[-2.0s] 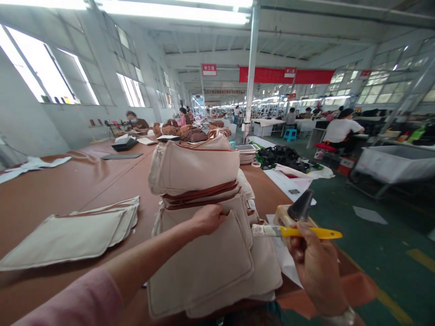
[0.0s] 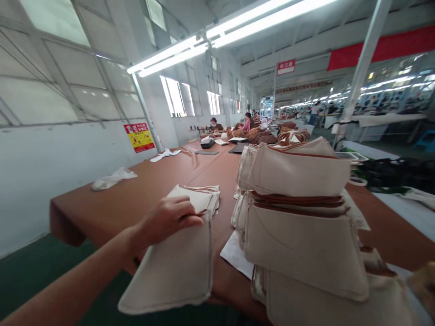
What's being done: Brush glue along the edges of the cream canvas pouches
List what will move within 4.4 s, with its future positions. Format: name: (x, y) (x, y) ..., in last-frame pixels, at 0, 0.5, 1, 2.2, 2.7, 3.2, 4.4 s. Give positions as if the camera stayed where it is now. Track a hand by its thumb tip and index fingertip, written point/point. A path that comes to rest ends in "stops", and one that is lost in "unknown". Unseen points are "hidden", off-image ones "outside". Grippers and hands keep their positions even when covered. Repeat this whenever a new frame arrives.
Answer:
cream canvas pouch: (173, 263) (182, 208) stops
cream canvas pouch: (302, 249) (302, 249) (299, 247) (317, 296) (315, 315) (311, 321) (300, 324)
left hand: (202, 219)/(194, 218) (287, 213)/(285, 207) (340, 226)/(336, 225) (339, 278)/(340, 280) (303, 276)/(302, 277) (316, 295)/(306, 293) (340, 320)/(334, 315)

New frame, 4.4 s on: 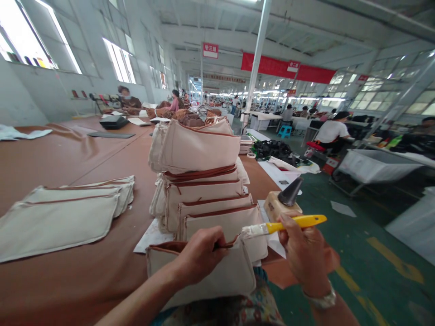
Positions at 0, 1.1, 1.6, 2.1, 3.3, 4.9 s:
yellow-handled glue brush: (282, 225) (293, 258) (334, 264) (373, 269) (273, 222) hidden
cream canvas pouch: (202, 273) (191, 294) hidden (206, 242) (225, 270) (200, 282)
left hand: (223, 253)/(219, 252) (228, 267)/(229, 280) (329, 185)/(308, 175) (177, 225)/(185, 231) (245, 241)/(246, 245) (228, 276)/(204, 276)
right hand: (277, 215)/(275, 223) (297, 247)/(289, 256) unknown

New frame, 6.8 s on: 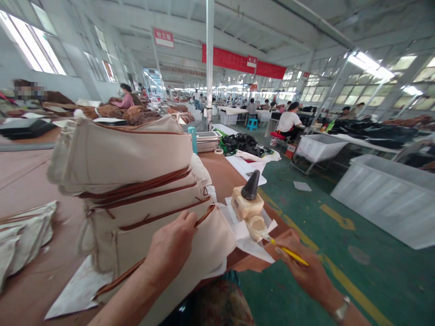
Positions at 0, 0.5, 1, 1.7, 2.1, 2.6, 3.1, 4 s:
yellow-handled glue brush: (282, 248) (301, 240) (270, 232) (278, 248) (286, 266) (283, 255) (281, 249) (261, 223)
cream canvas pouch: (184, 267) (179, 284) (200, 310) (202, 323) outside (193, 325) (162, 270) (175, 290)
left hand: (192, 227)/(193, 231) (198, 236)/(200, 247) (210, 252)/(212, 268) (219, 300)/(218, 301) (217, 295)/(215, 302) (204, 201)/(210, 256) (193, 230)/(189, 223) (202, 252)/(208, 248)
right hand: (279, 249)/(273, 244) (301, 235)/(300, 237) (269, 226)/(268, 231) (282, 233)/(280, 241) (293, 246)/(288, 255) unknown

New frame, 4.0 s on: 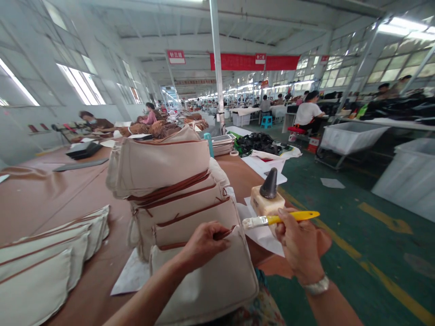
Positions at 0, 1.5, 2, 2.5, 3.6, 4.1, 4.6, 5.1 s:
yellow-handled glue brush: (280, 218) hidden hidden (316, 253) (298, 251) (284, 230) (281, 227) (274, 254)
cream canvas pouch: (205, 276) outside outside stops
cream canvas pouch: (197, 222) (197, 222) (197, 222) (198, 244) (198, 284) (201, 291) (202, 304) (205, 320)
left hand: (226, 244)/(232, 241) outside (146, 229)/(150, 221) (223, 211)/(220, 211) (218, 255)/(211, 257) (223, 265)/(228, 268) (234, 274)/(233, 276) (230, 268)/(228, 271)

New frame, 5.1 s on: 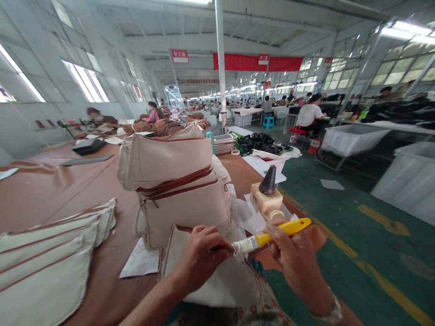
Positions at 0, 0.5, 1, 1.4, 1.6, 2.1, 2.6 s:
yellow-handled glue brush: (271, 236) (294, 232) (316, 229) (273, 228) (257, 221) (245, 225) (264, 220)
cream canvas pouch: (212, 274) (278, 207) (210, 254) (187, 270) (189, 277) (192, 285) (193, 287)
left hand: (230, 251)/(229, 254) (211, 195)/(212, 196) unknown

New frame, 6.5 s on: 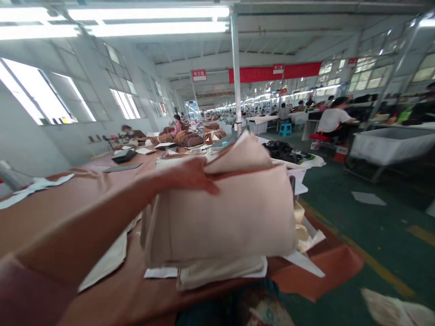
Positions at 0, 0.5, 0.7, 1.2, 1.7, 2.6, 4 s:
yellow-handled glue brush: hidden (391, 278) (369, 251) (315, 228) (327, 238) (335, 235) (348, 260)
bunch of cream canvas pouches: (221, 208) (225, 253) (220, 251) (211, 232) stops
cream canvas pouch: hidden hidden hidden (236, 262) (237, 268) (272, 288) (251, 317)
left hand: (216, 194)/(208, 176) (242, 243)/(253, 227) (260, 237)/(254, 225) (249, 241)/(243, 248) (253, 237)/(250, 245) (276, 258)/(288, 259) (280, 303)/(260, 299)

